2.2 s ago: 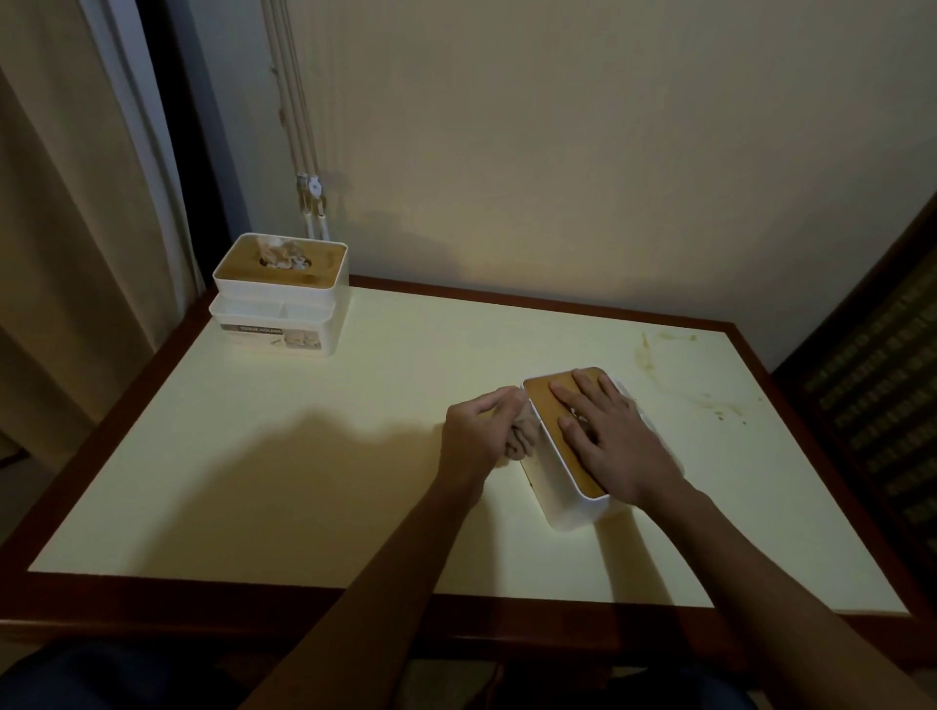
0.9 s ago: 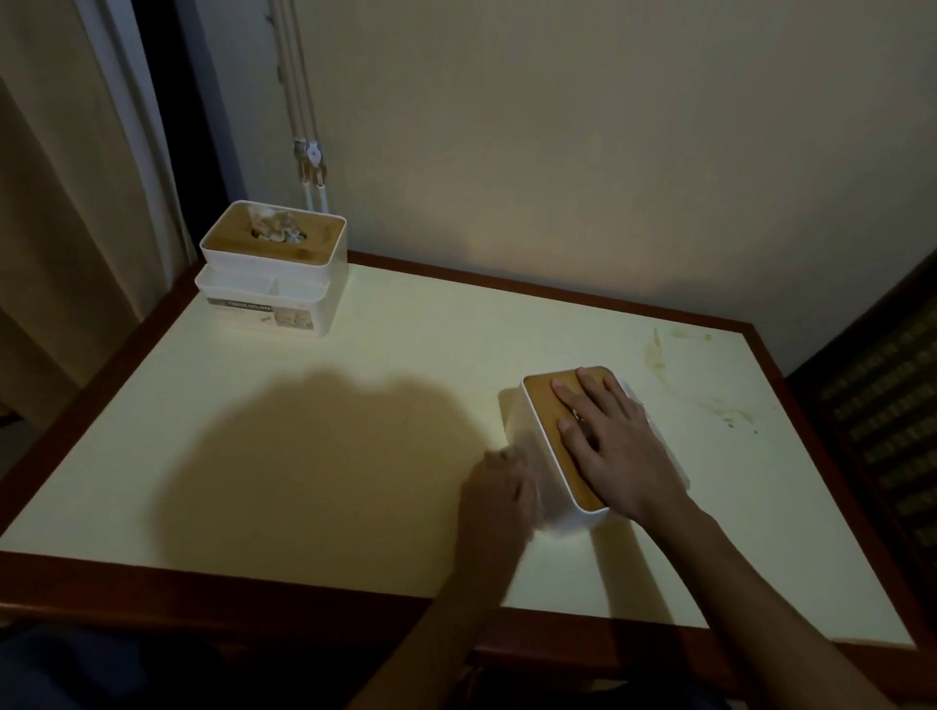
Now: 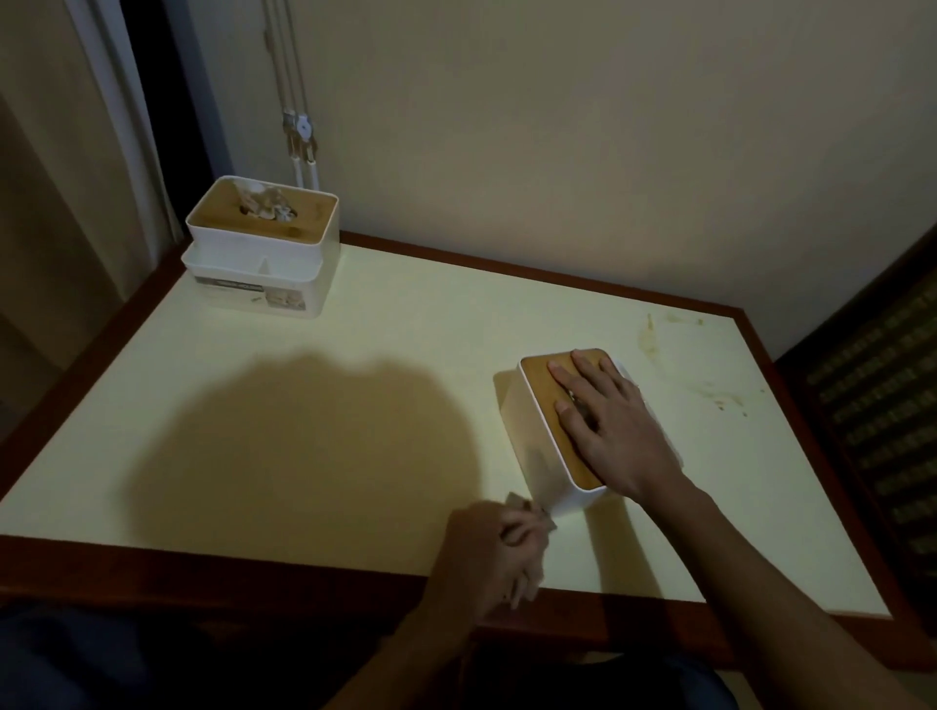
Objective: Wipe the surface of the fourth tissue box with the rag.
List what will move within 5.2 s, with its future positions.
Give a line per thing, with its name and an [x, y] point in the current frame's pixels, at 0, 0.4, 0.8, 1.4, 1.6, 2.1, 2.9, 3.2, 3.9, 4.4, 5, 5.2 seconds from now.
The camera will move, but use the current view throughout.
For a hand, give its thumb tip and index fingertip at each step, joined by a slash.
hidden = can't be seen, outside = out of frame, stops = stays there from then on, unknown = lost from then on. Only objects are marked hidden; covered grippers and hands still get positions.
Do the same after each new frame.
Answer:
white tissue box with wooden lid: [575, 430] [564, 431] [565, 429] [547, 431] [542, 430] [560, 430] [561, 424] [556, 423] [555, 425] [562, 421] stops
crumpled brown rag: [527, 545] [412, 482] [384, 461] [389, 472] [401, 467] [437, 441] [493, 420] [542, 510] [495, 458] [458, 398] stops
left hand: [538, 523]/[540, 535] [413, 453]/[422, 442] [390, 473]/[385, 415] [407, 476]/[399, 422] [408, 471]/[404, 413] [438, 438]/[437, 413] [488, 394]/[488, 383] [536, 489]/[536, 486] [496, 468]/[492, 478] [461, 409]/[467, 403] [465, 401]/[457, 387] [463, 407]/[442, 377]
right hand: [566, 401]/[553, 360] [553, 385]/[549, 357] [538, 379]/[560, 354] [529, 403]/[544, 376] [536, 420]/[540, 380] [554, 406]/[569, 380] [553, 400]/[557, 370] [554, 401]/[557, 374] [555, 399]/[556, 373] [556, 400]/[555, 376] [567, 399]/[562, 377] [559, 389]/[581, 375]

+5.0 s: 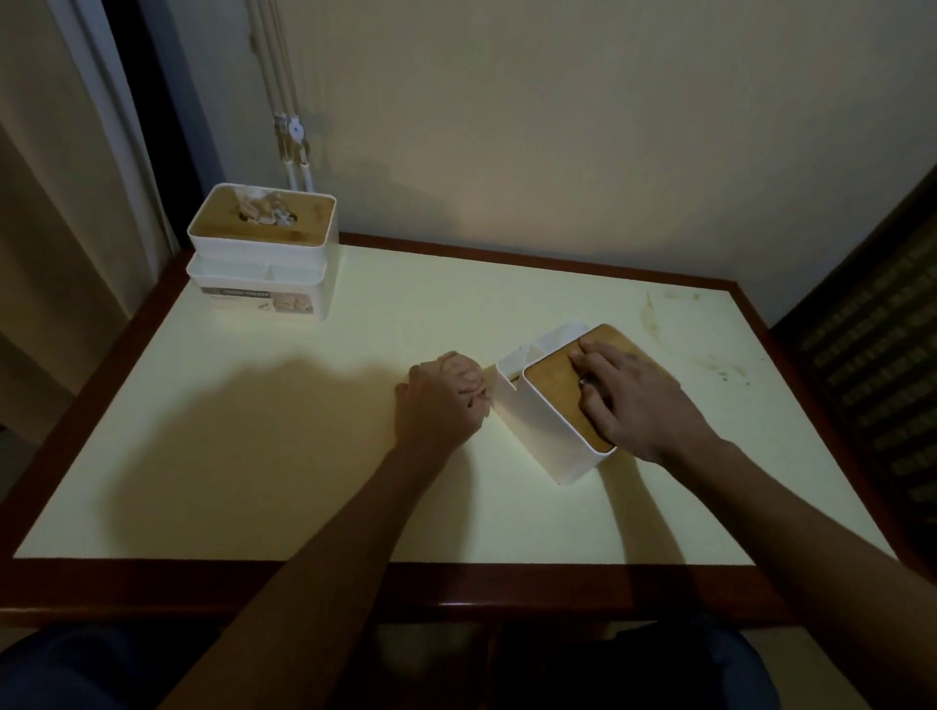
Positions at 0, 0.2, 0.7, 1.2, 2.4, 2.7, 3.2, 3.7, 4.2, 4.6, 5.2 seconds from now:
white tissue box with wooden lid: [578, 400] [581, 396] [584, 409] [589, 420] stops
crumpled brown rag: [468, 384] [473, 385] [469, 383] [473, 401] [499, 384] [503, 399] [507, 425] [500, 403] [524, 501] [529, 453] [504, 346]
left hand: [481, 391]/[471, 378] [480, 397]/[455, 369] [480, 406]/[473, 395] [467, 421]/[480, 411] [508, 381]/[499, 359] [521, 396]/[519, 387] [508, 411]/[502, 410] [514, 400]/[508, 403] [529, 506]/[524, 497] [541, 484]/[550, 444] [512, 348]/[524, 340]
right hand: [583, 381]/[574, 360] [574, 372]/[593, 357] [580, 402]/[581, 353] [583, 382]/[595, 359] [580, 386]/[606, 348] stops

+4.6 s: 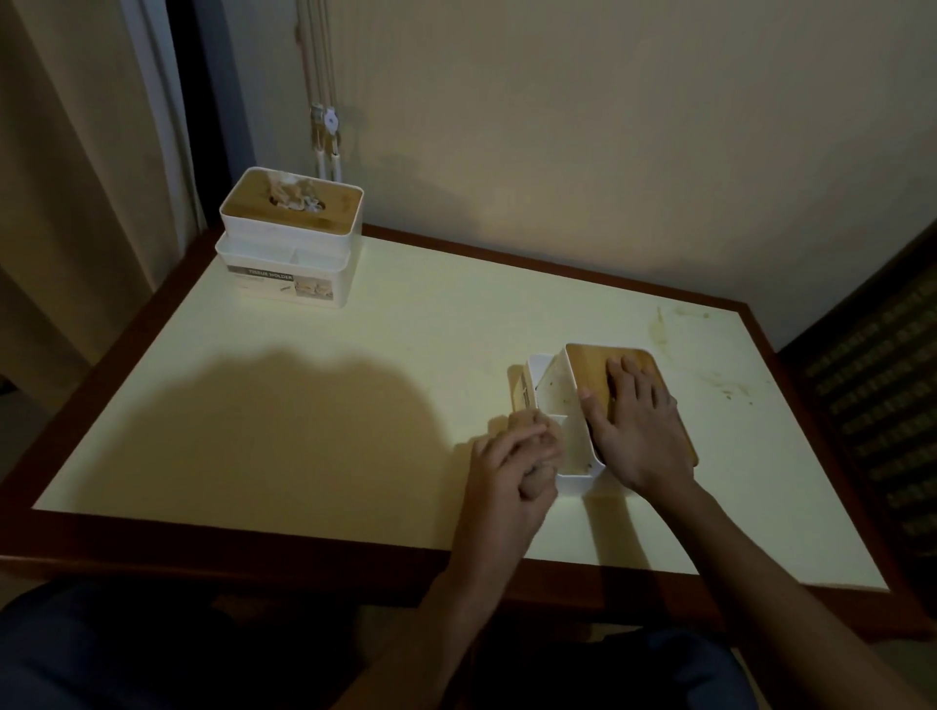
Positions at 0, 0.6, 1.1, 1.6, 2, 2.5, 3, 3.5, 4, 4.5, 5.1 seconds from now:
crumpled brown rag: [536, 451] [518, 346] [529, 435] [549, 370] [552, 366] [547, 366] [550, 382] [549, 377] [550, 383] [545, 375] [549, 390]
left hand: [545, 481]/[557, 443] [526, 348]/[538, 341] [532, 441]/[541, 420] [557, 368]/[548, 366] [543, 369]/[561, 351] [536, 371]/[541, 358] [548, 389]/[549, 370] [547, 360]/[553, 348] [554, 377]/[547, 367] [544, 370]/[544, 370] [556, 389]/[544, 389]

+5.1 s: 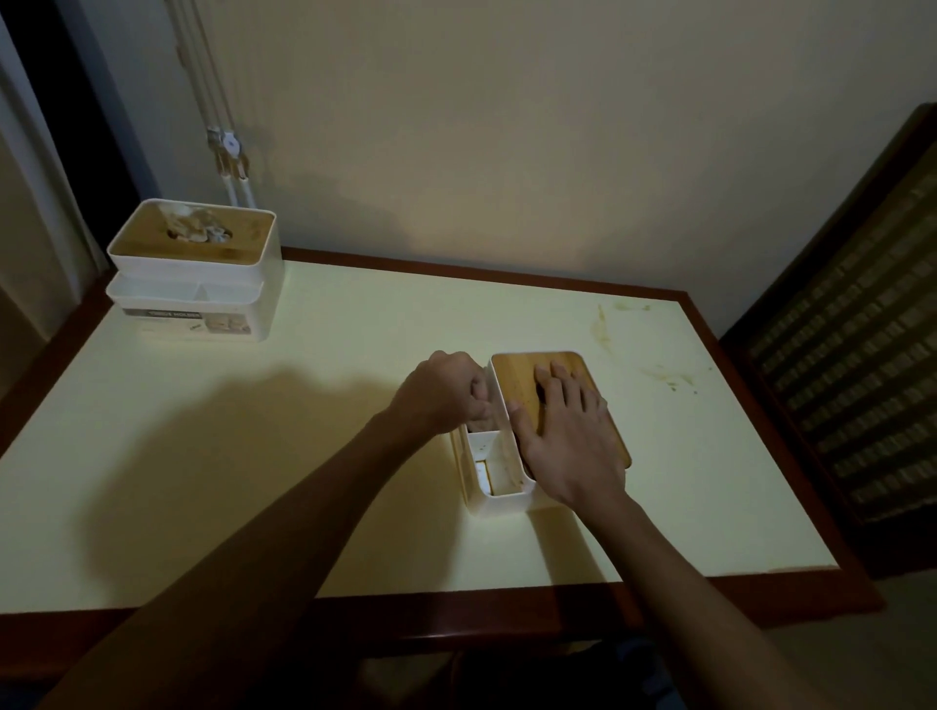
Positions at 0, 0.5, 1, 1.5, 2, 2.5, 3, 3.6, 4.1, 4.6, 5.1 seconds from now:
crumpled brown rag: [482, 407] [478, 400] [482, 450] [492, 460] [491, 462] [497, 480] [498, 471] [498, 481] [498, 470] [501, 467] [406, 406]
left hand: [489, 405]/[476, 407] [476, 372]/[472, 374] [475, 419]/[469, 418] [493, 442]/[486, 437] [486, 466]/[491, 451] [498, 475]/[496, 466] [497, 465]/[495, 458] [499, 465]/[494, 460] [495, 456]/[486, 453] [489, 425]/[483, 430] [394, 378]/[392, 378]
right hand: [517, 398]/[543, 360] [517, 397]/[542, 361] [537, 398]/[542, 362] [536, 396]/[543, 362] [533, 395]/[541, 361] [531, 396]/[536, 362] [531, 398]/[537, 364] [530, 397]/[537, 364] [530, 397]/[536, 364] [531, 396]/[538, 364] [519, 395]/[533, 361]

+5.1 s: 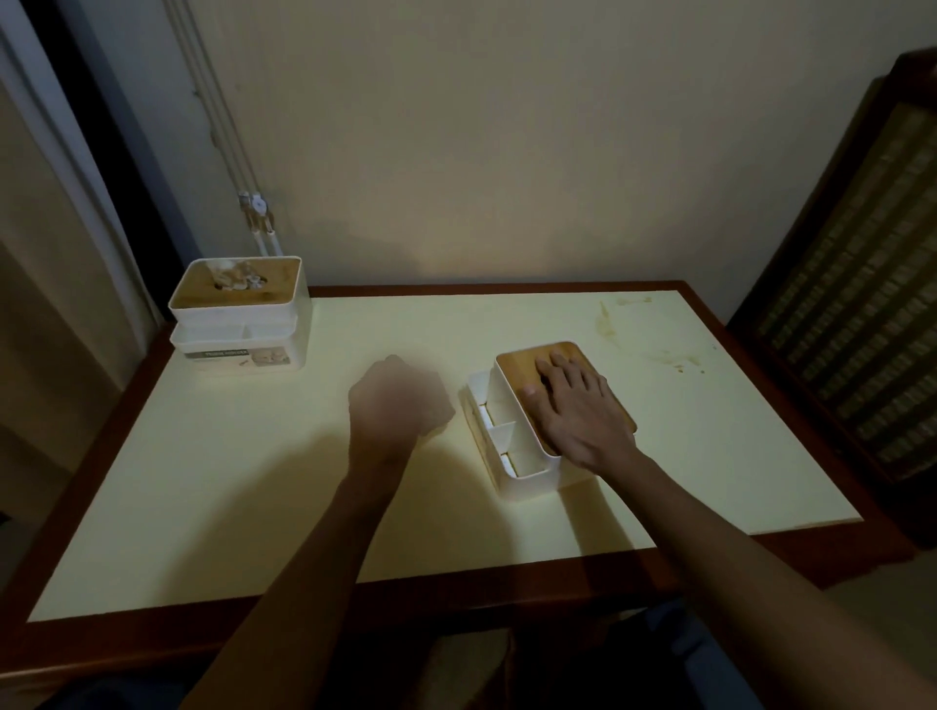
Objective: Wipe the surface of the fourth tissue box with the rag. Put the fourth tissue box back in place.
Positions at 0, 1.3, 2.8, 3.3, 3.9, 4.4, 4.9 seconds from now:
white tissue box with wooden lid: [543, 419] [524, 409] [523, 355] [524, 355] [525, 346] stops
crumpled brown rag: [432, 405] [363, 421] [377, 448] [403, 445] [571, 369] [465, 395] [562, 428]
left hand: [419, 382]/[417, 382] [405, 435]/[409, 403] [381, 436]/[375, 420] [396, 444]/[396, 416] [573, 369]/[551, 349] [458, 382]/[460, 384] [566, 420]/[556, 426]
right hand: [529, 385]/[540, 356] [569, 445]/[610, 390] [553, 330]/[569, 317] stops

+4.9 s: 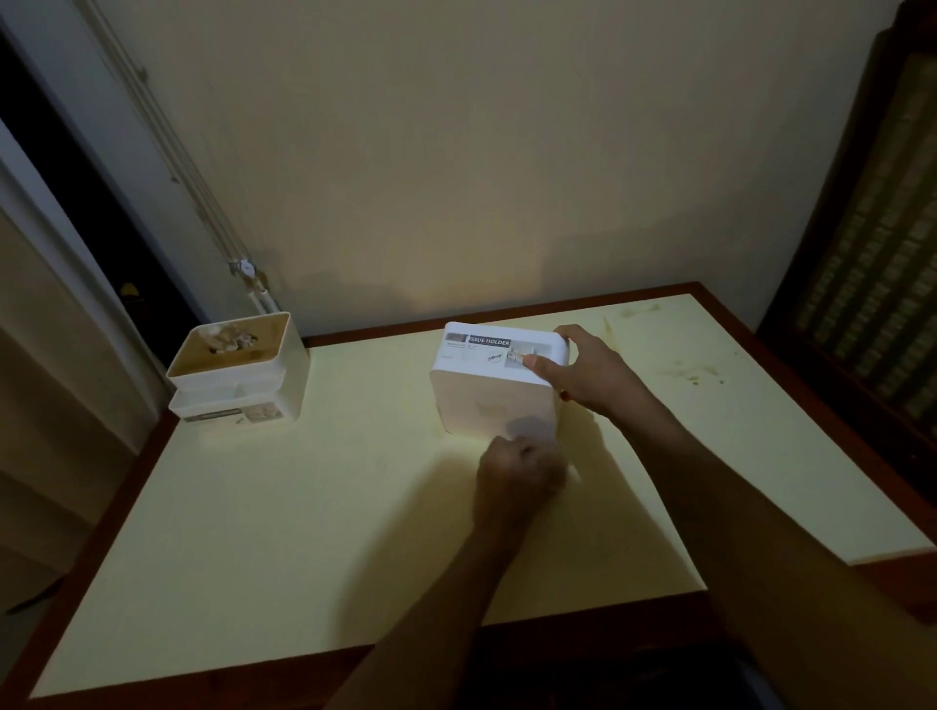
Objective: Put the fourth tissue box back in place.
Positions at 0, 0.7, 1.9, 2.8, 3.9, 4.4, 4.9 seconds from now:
white tissue box with wooden lid: [498, 379] [465, 455] [457, 494] [490, 468] [463, 466] stops
crumpled brown rag: [543, 466] [324, 485] [324, 485] [324, 485] [324, 485] [330, 476] [304, 436]
white tissue: [458, 445] [458, 445] [458, 445] [492, 429] [463, 415] stops
left hand: [552, 455]/[544, 461] [395, 416]/[399, 415] [405, 457]/[407, 445] [488, 427]/[502, 415] [333, 452]/[327, 432] [334, 469]/[328, 459] [300, 420]/[291, 411]
right hand: [526, 355]/[548, 338] [526, 461]/[574, 400] [529, 474]/[550, 422] [542, 433]/[542, 388] [543, 433]/[539, 390] [542, 434]/[541, 392] [495, 420]/[504, 381]

